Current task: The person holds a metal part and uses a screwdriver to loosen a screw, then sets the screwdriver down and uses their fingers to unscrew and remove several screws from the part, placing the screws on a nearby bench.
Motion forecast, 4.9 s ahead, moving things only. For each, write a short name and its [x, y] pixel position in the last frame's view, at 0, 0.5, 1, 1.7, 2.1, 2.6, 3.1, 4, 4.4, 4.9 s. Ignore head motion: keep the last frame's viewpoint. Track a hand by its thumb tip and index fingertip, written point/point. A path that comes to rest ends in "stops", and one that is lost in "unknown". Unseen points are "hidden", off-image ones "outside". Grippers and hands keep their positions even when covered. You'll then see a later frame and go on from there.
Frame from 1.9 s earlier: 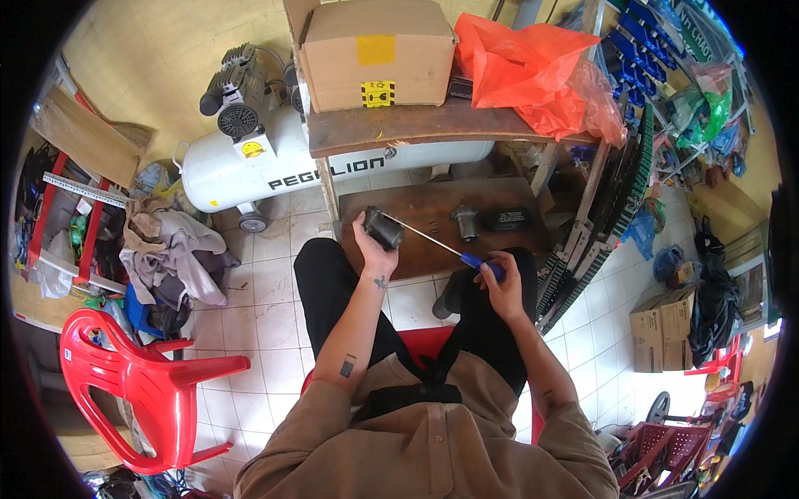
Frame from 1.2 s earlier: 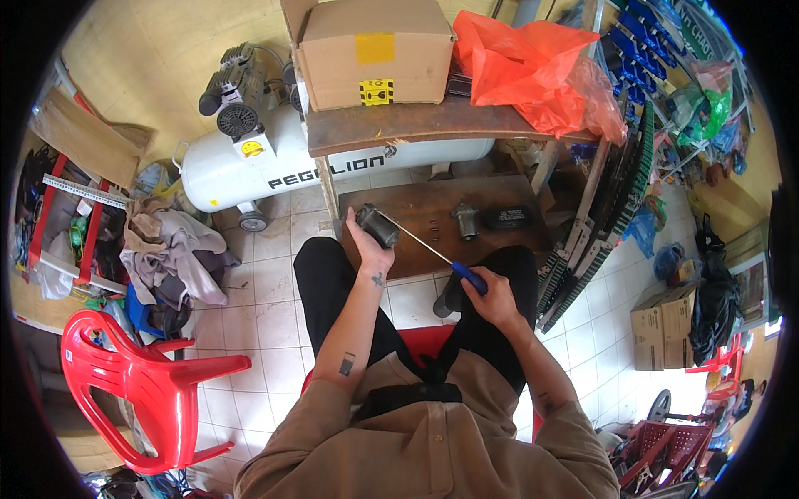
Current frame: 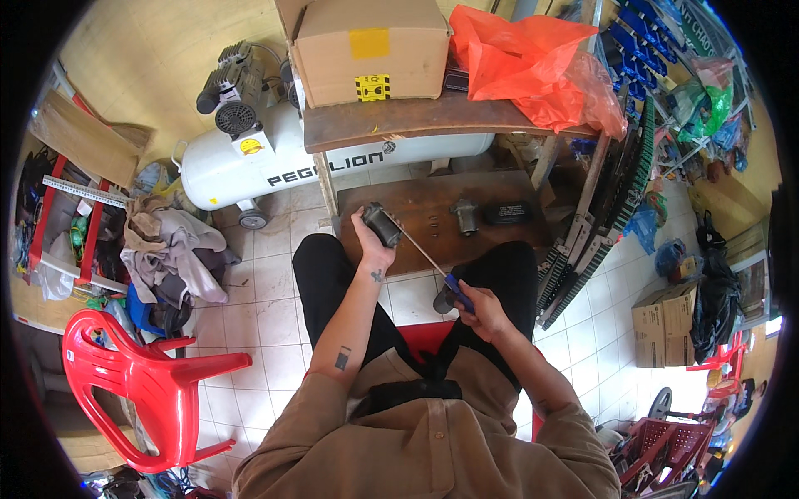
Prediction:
blue-handled screwdriver: [431, 261] [430, 261] [431, 260] [417, 228] stops
left hand: [359, 208]/[379, 210] [360, 207]/[380, 209] [357, 207]/[376, 209] [395, 231]/[350, 223] [391, 232]/[367, 217] [389, 236]/[362, 220] [394, 232]/[360, 219] [390, 232]/[362, 213] [397, 230]/[368, 212] [411, 223]/[393, 201]
right hand: [464, 279]/[453, 300] [461, 282]/[452, 296] [464, 278]/[448, 294] [417, 256]/[428, 252] [416, 260]/[428, 246] [410, 264]/[424, 247] [413, 257]/[427, 248] [411, 259]/[425, 248] [456, 225]/[478, 217] [453, 216]/[470, 220]

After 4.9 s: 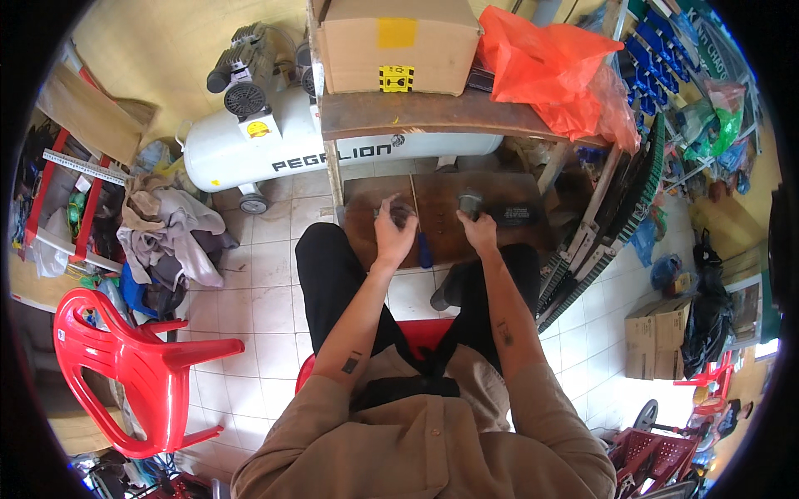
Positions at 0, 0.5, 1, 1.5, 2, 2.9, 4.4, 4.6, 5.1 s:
dark cylindrical metal motor: [399, 216] [381, 223] stops
grey flanged metal motor: [469, 206] [416, 219] [404, 218] [410, 216] [404, 221] [398, 220] [404, 224] stops
left hand: [417, 218]/[400, 195] [414, 206]/[406, 194] [374, 201]/[409, 200] [379, 196]/[407, 198] [376, 200]/[406, 205] [373, 199]/[400, 202] [379, 196]/[406, 204] [381, 199]/[405, 204] [387, 203]/[401, 209]
right hand: [458, 214]/[474, 219] [414, 236]/[428, 219] [399, 236]/[421, 207] [408, 235]/[426, 211] [398, 241]/[413, 218] [440, 225]/[447, 213] [442, 228]/[444, 218] [442, 223]/[442, 217] [433, 211]/[433, 211]

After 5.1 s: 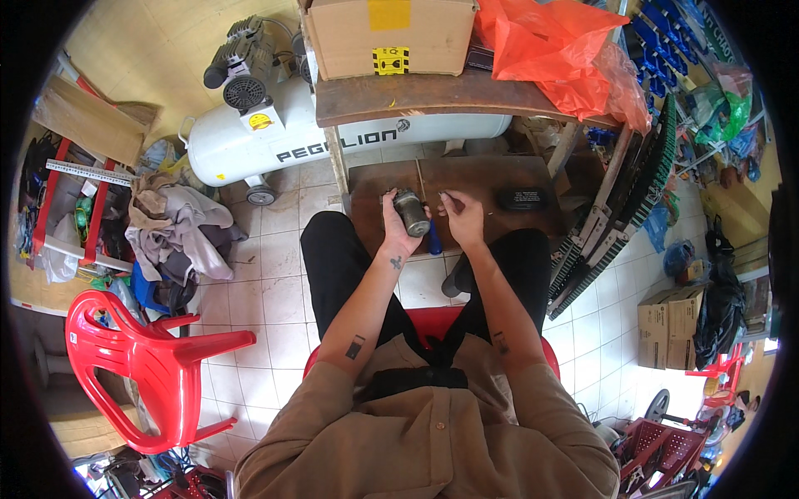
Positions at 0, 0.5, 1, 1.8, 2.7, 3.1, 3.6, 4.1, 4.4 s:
small metal screw: [442, 195] [427, 201] [426, 200] [427, 203] [429, 202] [429, 201] [432, 200] stops
left hand: [393, 189]/[408, 195] [403, 190]/[416, 197] [408, 190]/[421, 197] [408, 191]/[421, 199] [407, 193]/[420, 200] [408, 192]/[421, 200] [409, 190]/[425, 198] stops
right hand: [441, 196]/[442, 196] [429, 204]/[430, 202] [427, 204]/[431, 201] [427, 207]/[434, 206] [428, 206]/[436, 208] [429, 205]/[435, 207] [433, 202]/[438, 204] stops

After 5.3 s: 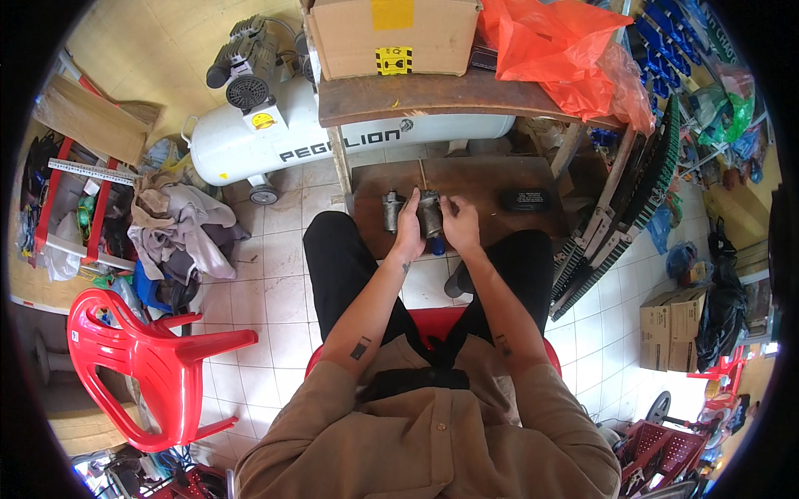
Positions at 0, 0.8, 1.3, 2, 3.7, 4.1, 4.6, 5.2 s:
small metal screw: hidden hidden hidden [455, 208] [432, 201] stops
left hand: [413, 190]/[430, 196] [411, 191]/[429, 196] [389, 194]/[414, 193] stops
right hand: [441, 199]/[448, 200] [439, 200]/[444, 200] [454, 212]/[463, 206] [451, 213]/[455, 203] [431, 206]/[437, 205] stops

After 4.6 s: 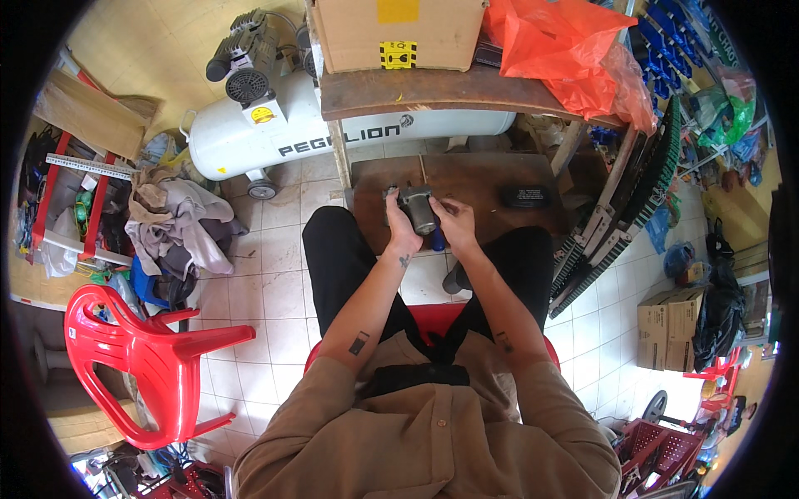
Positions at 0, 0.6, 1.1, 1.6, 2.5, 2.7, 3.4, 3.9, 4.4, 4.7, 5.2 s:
left hand: [394, 191]/[418, 189] [392, 192]/[415, 187] [392, 194]/[414, 187] [391, 195]/[413, 187] [391, 195]/[411, 187] [392, 195]/[412, 188] [391, 197]/[411, 188] [391, 197]/[412, 188] [392, 194]/[413, 187] [404, 186]/[415, 188] [409, 183]/[417, 186]

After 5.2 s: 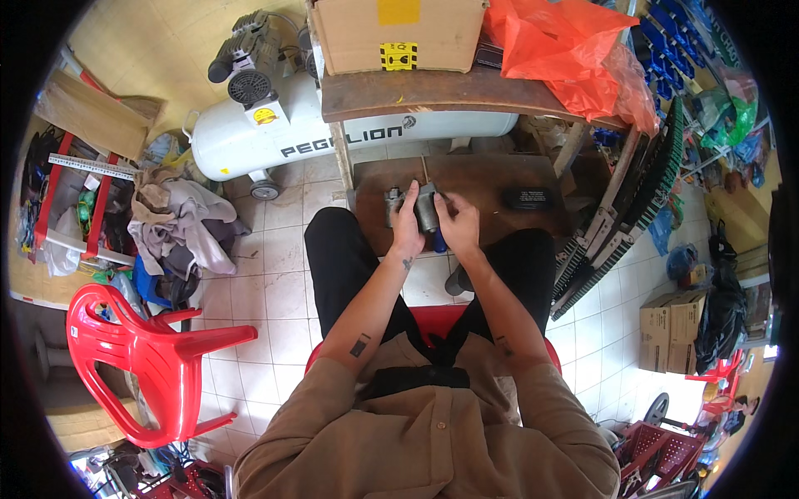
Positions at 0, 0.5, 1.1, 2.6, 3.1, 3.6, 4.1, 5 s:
grey flanged metal motor: [427, 210] [428, 210] [429, 211] [421, 205] [434, 195] [418, 197] [422, 199] [430, 202]
left hand: [412, 184]/[420, 187] [414, 186]/[420, 189] [414, 187]/[418, 191] [396, 184]/[419, 188] [394, 183]/[408, 181] [395, 185]/[415, 181] [398, 184]/[416, 179] [407, 186]/[422, 184]
right hand: [438, 197]/[442, 198] [438, 198]/[441, 199] [438, 199]/[442, 203] [424, 210]/[424, 215] [427, 208]/[449, 198] [432, 211]/[439, 192] [446, 215]/[450, 194] [456, 208]/[460, 197]

